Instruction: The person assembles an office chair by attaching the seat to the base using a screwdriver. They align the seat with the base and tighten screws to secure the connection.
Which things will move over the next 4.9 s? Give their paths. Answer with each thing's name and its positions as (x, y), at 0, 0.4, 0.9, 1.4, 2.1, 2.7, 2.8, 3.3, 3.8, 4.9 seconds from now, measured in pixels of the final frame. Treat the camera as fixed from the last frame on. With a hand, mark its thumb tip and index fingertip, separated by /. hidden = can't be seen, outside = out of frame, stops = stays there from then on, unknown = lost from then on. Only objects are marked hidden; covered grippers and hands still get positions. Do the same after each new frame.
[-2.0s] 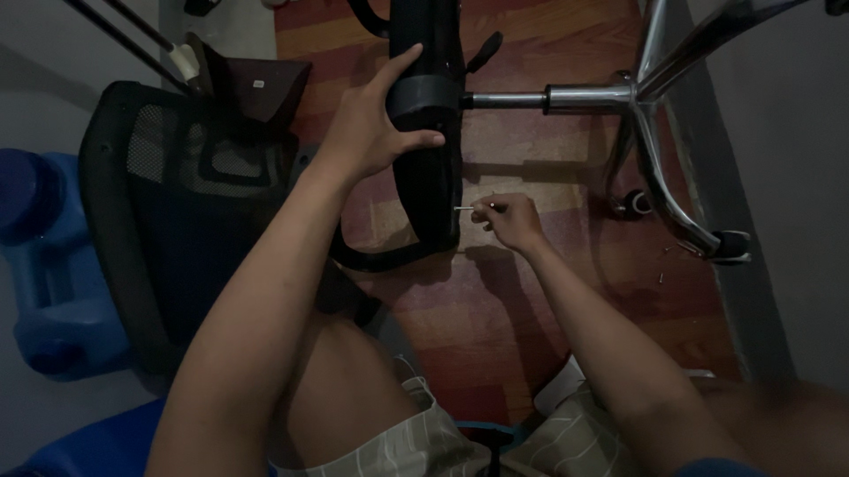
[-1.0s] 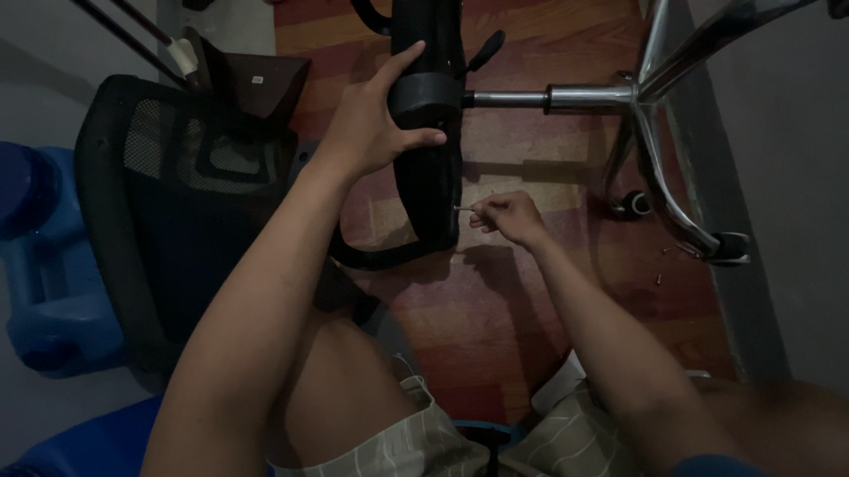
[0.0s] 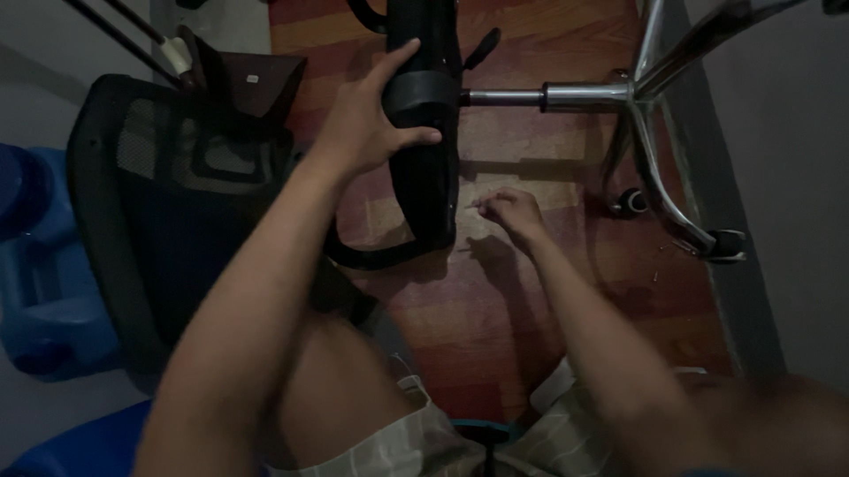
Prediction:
right hand: (484, 196)/(479, 201) (468, 208)/(467, 208) (460, 211)/(461, 216) (460, 212)/(459, 215) (464, 212)/(465, 211) (462, 211)/(464, 207) (462, 212)/(465, 207) (463, 204)/(459, 202) (458, 207)/(455, 211) (463, 214)/(463, 209)

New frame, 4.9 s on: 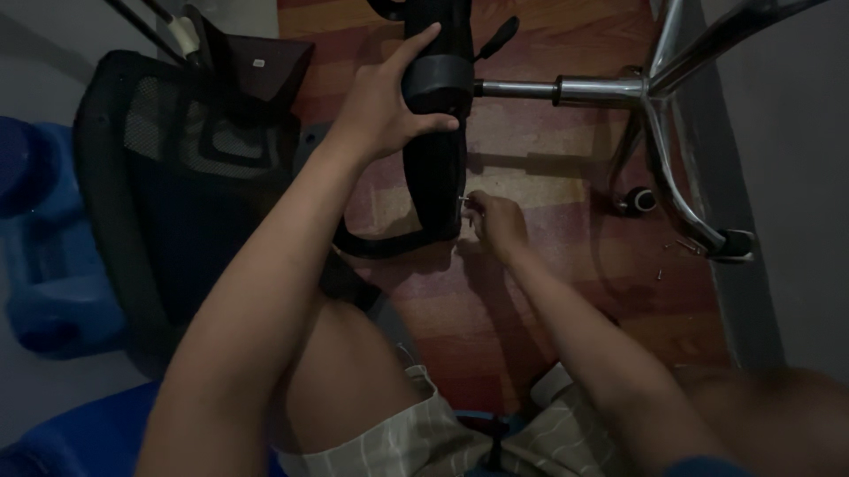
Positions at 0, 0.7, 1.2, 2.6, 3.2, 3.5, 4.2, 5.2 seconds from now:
right hand: (471, 209)/(471, 203) (466, 190)/(462, 205) (464, 193)/(465, 206) (474, 182)/(466, 190) (468, 203)/(465, 200) (469, 191)/(461, 199) (466, 190)/(469, 178) (471, 209)/(475, 205)

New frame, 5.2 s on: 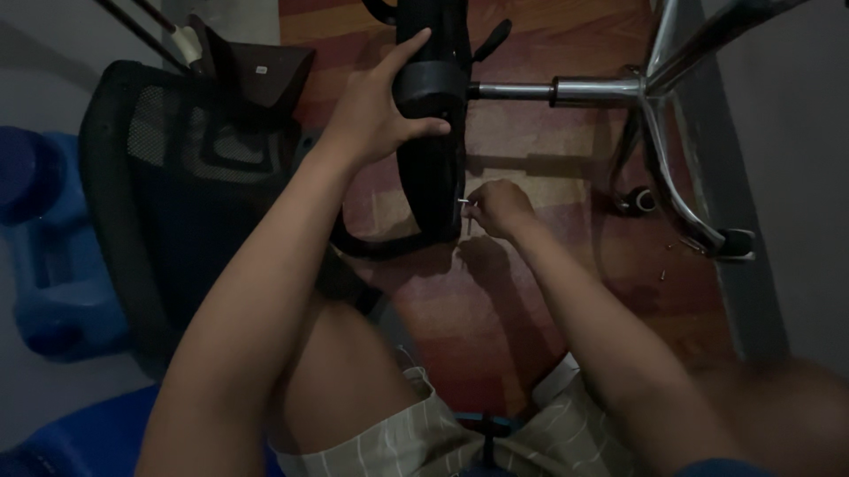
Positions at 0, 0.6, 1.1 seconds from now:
right hand: (468, 213)/(472, 209) (466, 196)/(463, 209) (462, 195)/(463, 198)

